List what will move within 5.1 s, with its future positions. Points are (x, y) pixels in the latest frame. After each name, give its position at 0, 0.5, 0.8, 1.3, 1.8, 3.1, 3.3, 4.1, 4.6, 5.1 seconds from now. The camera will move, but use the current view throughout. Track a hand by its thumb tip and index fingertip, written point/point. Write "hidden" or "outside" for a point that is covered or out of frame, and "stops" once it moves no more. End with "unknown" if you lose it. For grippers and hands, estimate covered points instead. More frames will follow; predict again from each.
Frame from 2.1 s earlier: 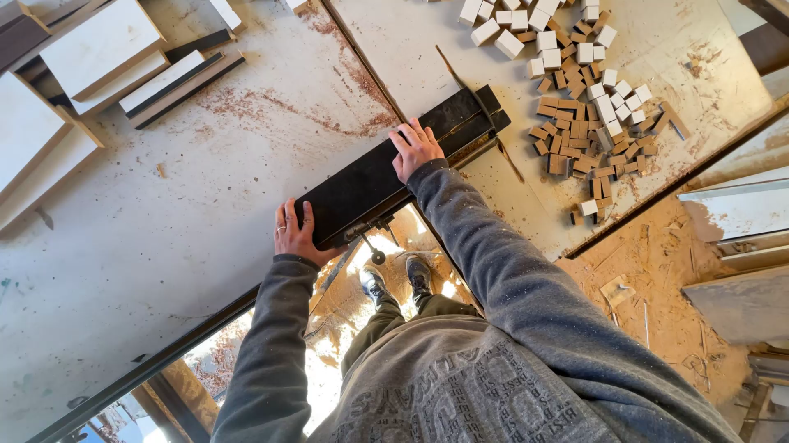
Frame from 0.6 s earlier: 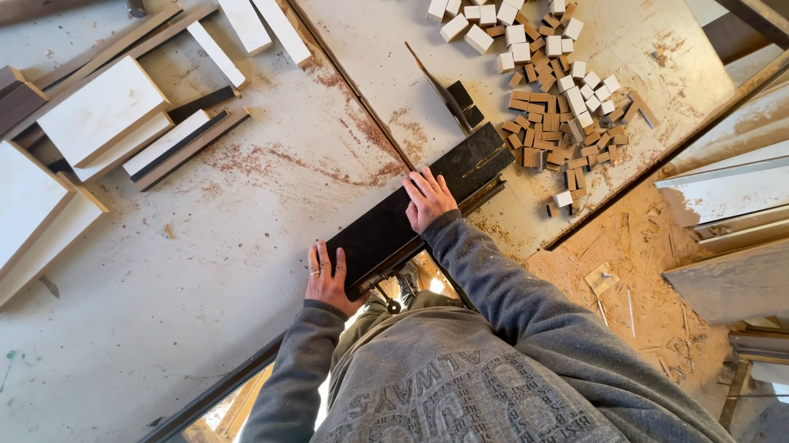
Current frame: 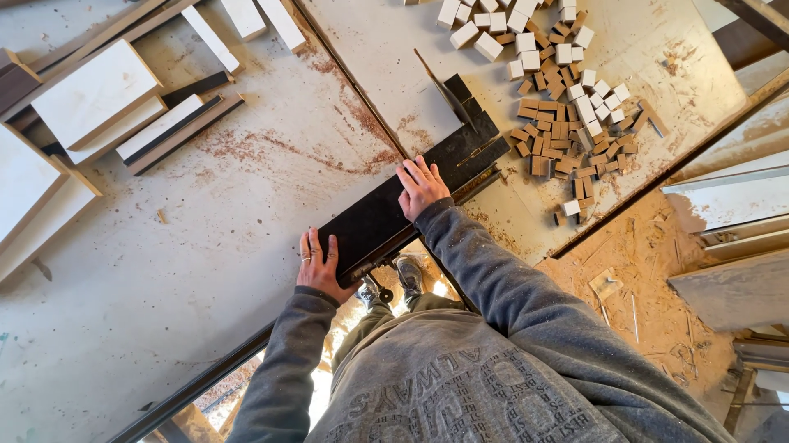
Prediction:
stack of long black boards: (409, 203) (403, 194) (401, 191) (388, 181) (382, 172) (427, 214) (426, 209) (423, 209) (420, 204) (417, 197)
white sliding saw table: (191, 237) (185, 233) (183, 227) (170, 222) (166, 214) (205, 253) (203, 251) (199, 247) (193, 244) (190, 238)
left hand: (360, 284)/(331, 234) (355, 276)/(326, 227) (350, 270)/(323, 223) (341, 262)/(311, 215) (337, 253)/(306, 205) (370, 301)/(365, 250) (367, 299)/(362, 248) (364, 294)/(358, 243) (360, 289)/(354, 239) (356, 282)/(349, 232)
right hand: (408, 190)/(399, 168) (402, 182)/(393, 160) (399, 176)/(390, 155) (387, 166)/(378, 146) (381, 159)/(373, 137) (422, 207)/(414, 185) (420, 205)/(412, 182) (416, 200)/(407, 177) (412, 193)/(403, 172) (407, 186)/(399, 164)

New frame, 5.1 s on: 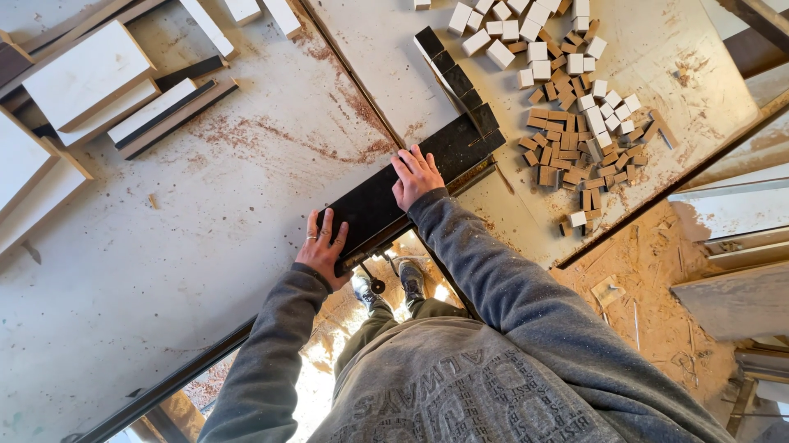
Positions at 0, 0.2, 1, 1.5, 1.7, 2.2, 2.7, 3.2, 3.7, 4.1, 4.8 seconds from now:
stack of long black boards: (412, 191) (410, 186) (398, 172) (417, 206) (427, 214) (435, 216) (437, 211) (433, 210) (431, 209) (431, 207) (419, 200)
white sliding saw table: (182, 225) (179, 223) (167, 209) (195, 236) (203, 244) (211, 247) (205, 250) (200, 246) (199, 246) (197, 245) (185, 242)
left hand: (349, 275)/(343, 225) (346, 271)/(341, 220) (339, 255)/(330, 205) (360, 286)/(355, 236) (371, 298)/(364, 244) (381, 315)/(379, 252) (387, 308)/(378, 243) (387, 303)/(373, 241) (385, 301)/(370, 238) (383, 298)/(369, 236) (373, 290)/(358, 230)
right hand: (402, 180)/(394, 157) (399, 175)/(391, 153) (387, 160)/(379, 137) (414, 193)/(406, 171) (422, 203)/(415, 180) (430, 210)/(423, 186) (426, 208)/(418, 184) (421, 205)/(414, 182) (419, 201)/(411, 178) (417, 199)/(409, 176) (404, 191)/(396, 168)

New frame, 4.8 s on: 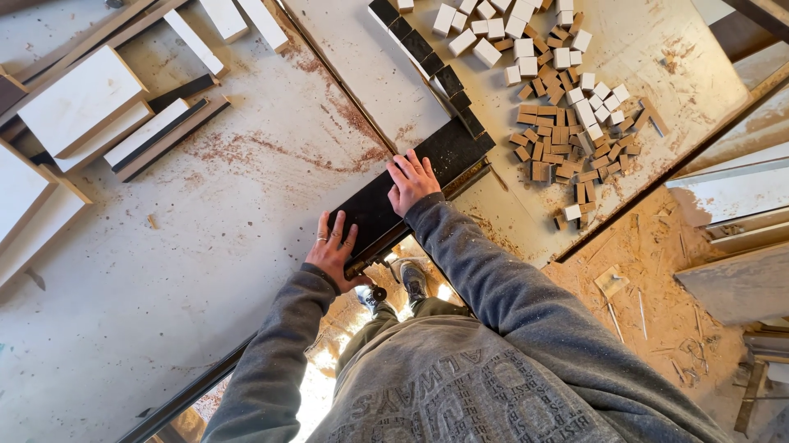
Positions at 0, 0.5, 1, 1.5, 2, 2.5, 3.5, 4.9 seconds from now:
stack of long black boards: (413, 193) (404, 186) (390, 171) (407, 190) (431, 213) (434, 220) (434, 214) (441, 211)
white sliding saw table: (182, 245) (172, 239) (160, 225) (181, 242) (206, 259) (211, 263) stops
left hand: (371, 285)/(354, 227) (361, 279)/(343, 220) (349, 263)/(331, 204) (371, 281)/(353, 223) (390, 310)/(375, 244) (383, 266)/(372, 240) (376, 268)/(373, 240) (394, 253)/(370, 217)
right hand: (398, 185)/(389, 163) (388, 179)/(380, 156) (374, 163)/(367, 140) (397, 182)/(389, 160) (422, 206)/(414, 184) (427, 216)/(419, 194) (420, 211)/(412, 189) (423, 211)/(417, 188)

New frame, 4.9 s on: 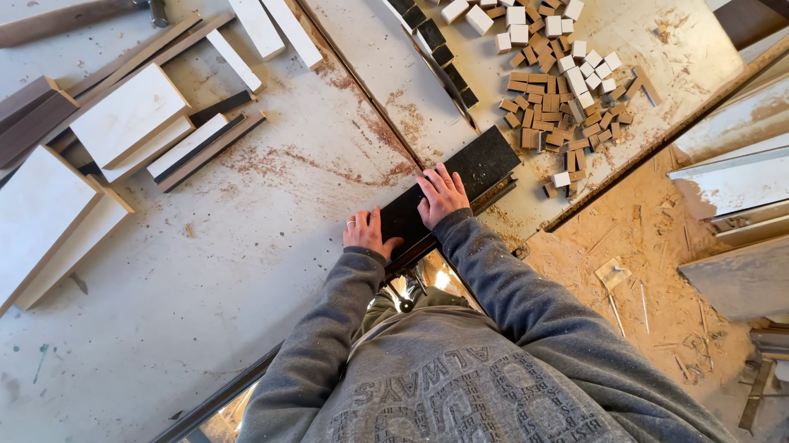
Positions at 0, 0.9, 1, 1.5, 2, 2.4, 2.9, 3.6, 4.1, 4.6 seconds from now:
left hand: (399, 242)/(374, 207) (402, 247)/(376, 218) (401, 243)/(375, 217) (394, 239)/(373, 222) (393, 250)/(375, 220) (391, 238)/(373, 220) (387, 228)/(371, 222) (385, 227)/(370, 225) (391, 265)/(366, 231) (416, 273)/(380, 223)

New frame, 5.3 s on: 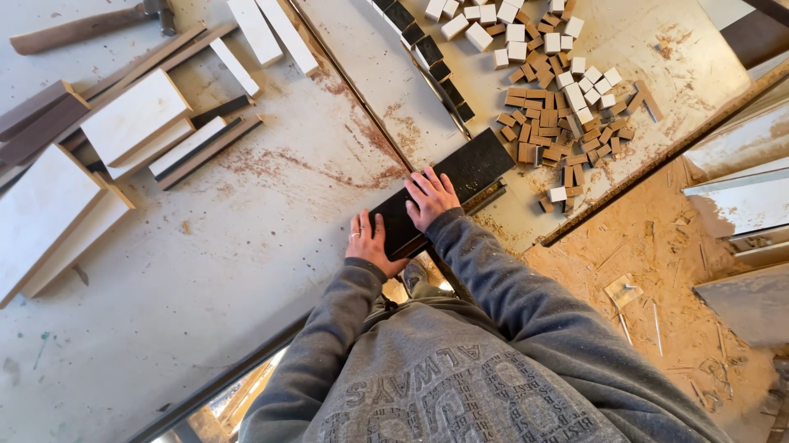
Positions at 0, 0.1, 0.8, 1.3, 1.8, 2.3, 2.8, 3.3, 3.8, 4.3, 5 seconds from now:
stack of long black boards: (438, 193) (434, 191) (427, 180) (424, 172) (417, 162) (422, 178) (445, 218) (450, 214) (449, 204) (443, 196) (435, 186)
white sliding saw table: (217, 250) (213, 247) (202, 238) (201, 236) (193, 223) (204, 235) (223, 264) (226, 266) (221, 258) (215, 250) (211, 243)
left hand: (405, 261)/(374, 213) (401, 259)/(371, 211) (393, 250)/(364, 201) (395, 241)/(363, 194) (390, 227)/(357, 178) (399, 241)/(367, 192) (419, 280)/(392, 235) (423, 281)/(401, 234) (424, 269)/(394, 220) (419, 259)/(388, 213) (414, 248)/(381, 203)
right hand: (408, 203)/(407, 180) (405, 200)/(403, 179) (399, 188)/(395, 167) (398, 179)/(393, 159) (390, 164)/(387, 144) (401, 181)/(399, 160) (424, 220)/(423, 197) (424, 221)/(424, 197) (419, 211)/(420, 188) (413, 201)/(414, 179) (406, 191)/(407, 168)

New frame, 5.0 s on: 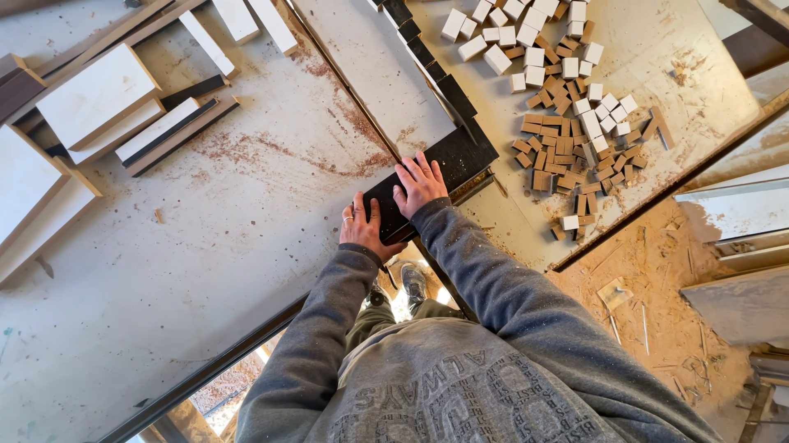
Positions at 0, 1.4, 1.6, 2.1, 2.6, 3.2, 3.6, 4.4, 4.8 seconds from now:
stack of long black boards: (425, 183) (413, 162) (423, 176) (445, 212) (455, 212) (446, 198) (441, 194) (429, 178) (416, 154)
white sliding saw table: (189, 239) (183, 216) (192, 231) (206, 262) (212, 263) (203, 256) (198, 250) (190, 235) (178, 216)
left hand: (403, 246)/(370, 200) (393, 219)/(362, 174) (402, 236)/(372, 189) (418, 276)/(397, 224) (428, 276)/(408, 224) (429, 258)/(398, 213) (424, 251)/(395, 207) (414, 234)/(386, 189) (401, 212)/(373, 164)
right hand: (396, 187)/(398, 164) (388, 162)/(388, 140) (398, 180)/(399, 157) (417, 216)/(419, 192) (422, 218)/(425, 194) (410, 205)/(415, 182) (407, 199)/(410, 176) (397, 180)/(401, 158) (385, 157)/(387, 134)

